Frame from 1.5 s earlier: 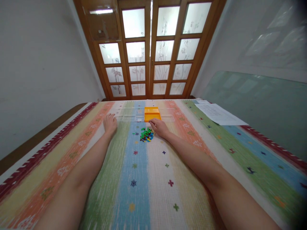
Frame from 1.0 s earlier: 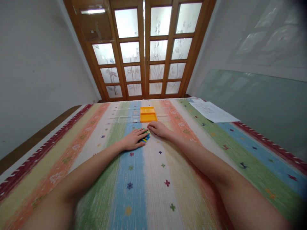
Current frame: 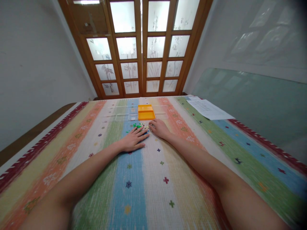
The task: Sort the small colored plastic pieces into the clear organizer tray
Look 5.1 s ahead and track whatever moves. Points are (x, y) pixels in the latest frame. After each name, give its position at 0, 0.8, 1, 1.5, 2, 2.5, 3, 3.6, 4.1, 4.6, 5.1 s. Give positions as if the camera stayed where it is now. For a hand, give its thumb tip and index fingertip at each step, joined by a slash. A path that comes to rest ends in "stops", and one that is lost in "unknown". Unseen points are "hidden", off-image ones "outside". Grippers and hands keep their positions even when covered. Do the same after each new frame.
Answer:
left hand: (145, 145)/(150, 135) (139, 134)/(137, 125) (140, 137)/(141, 126) (142, 135)/(143, 127) (141, 134)/(142, 127) (140, 136)/(140, 126) (138, 136)/(138, 125) (137, 137)/(142, 136) (135, 132)/(138, 126) (133, 129)/(135, 125) (137, 136)/(139, 126)
right hand: (150, 125)/(149, 125) (143, 138)/(139, 128) (142, 138)/(140, 127) (144, 133)/(144, 124) (145, 131)/(144, 124) (145, 132)/(143, 124) (143, 138)/(139, 128) (148, 127)/(146, 123) (147, 130)/(144, 125) (143, 140)/(138, 131) (143, 139)/(138, 132)

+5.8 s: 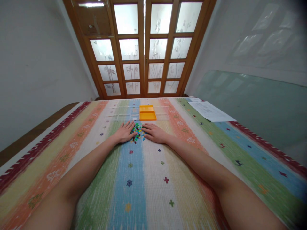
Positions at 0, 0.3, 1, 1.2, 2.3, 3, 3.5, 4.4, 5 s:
small green plastic piece: hidden hidden hidden hidden hidden hidden (129, 126) (113, 117) (112, 116)
left hand: (137, 134)/(137, 124) (140, 137)/(140, 125) (131, 128)/(134, 126) (127, 128)/(131, 126) (129, 127)/(130, 125) (129, 128)/(133, 128) (129, 128)/(131, 128) (114, 117)/(114, 117) (112, 118)/(113, 117)

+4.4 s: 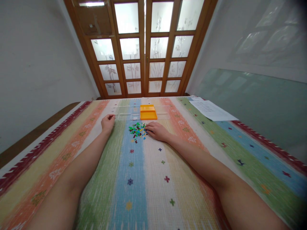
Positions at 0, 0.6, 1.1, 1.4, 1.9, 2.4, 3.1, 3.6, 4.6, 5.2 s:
left hand: (115, 117)/(115, 116) (113, 117)/(114, 116) (113, 116)/(113, 116) (113, 116)/(114, 115) (116, 120)/(116, 118) (116, 121)/(117, 118) (125, 123)/(127, 123) (129, 132)/(132, 131) (131, 128)/(132, 128) (125, 121)/(126, 120)

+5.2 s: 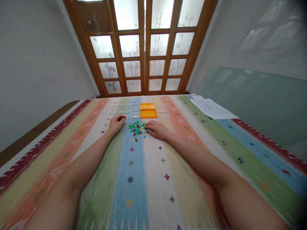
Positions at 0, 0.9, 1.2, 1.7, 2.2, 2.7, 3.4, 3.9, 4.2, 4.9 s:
small yellow plastic piece: hidden hidden hidden hidden hidden (142, 125) (137, 113) (137, 114) (135, 116) (135, 116)
left hand: (125, 119)/(126, 118) (121, 118)/(123, 115) (122, 119)/(123, 114) (122, 119)/(123, 114) (129, 124)/(133, 123) (129, 125)/(132, 125) stops
right hand: (147, 130)/(144, 130) (147, 130)/(144, 130) (147, 130)/(144, 130) (145, 132)/(141, 131) (143, 130)/(142, 131) (143, 128)/(143, 128) (138, 113)/(138, 114) (138, 114)/(137, 115) (143, 120)/(142, 121) (148, 124)/(148, 125)

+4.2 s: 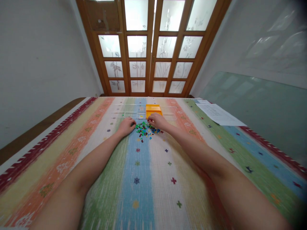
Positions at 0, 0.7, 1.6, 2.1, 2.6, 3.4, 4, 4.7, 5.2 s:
small blue plastic piece: hidden hidden hidden hidden hidden (160, 125) (164, 114) (168, 116) (168, 116)
right hand: (150, 121)/(148, 122) (155, 126)/(154, 127) (157, 115)/(156, 116) (160, 114)/(159, 113) (163, 112)/(161, 112) (162, 128)/(161, 128) (165, 115)/(164, 116) (171, 112)/(170, 113) (161, 117)/(160, 117)

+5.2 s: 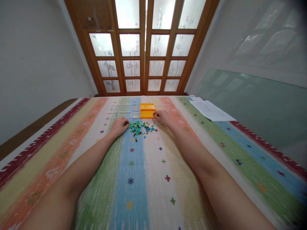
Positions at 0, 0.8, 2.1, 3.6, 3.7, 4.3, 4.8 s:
left hand: (129, 125)/(129, 125) (123, 120)/(123, 120) (130, 129)/(133, 128) (124, 116)/(123, 116) (125, 116)/(124, 117) (126, 118)/(126, 118) (130, 121)/(130, 120)
right hand: (155, 116)/(154, 116) (144, 124)/(144, 125) (142, 127)/(142, 127) (146, 127)/(143, 127) (145, 129)/(144, 129) (143, 127)/(143, 128) (139, 113)/(139, 114)

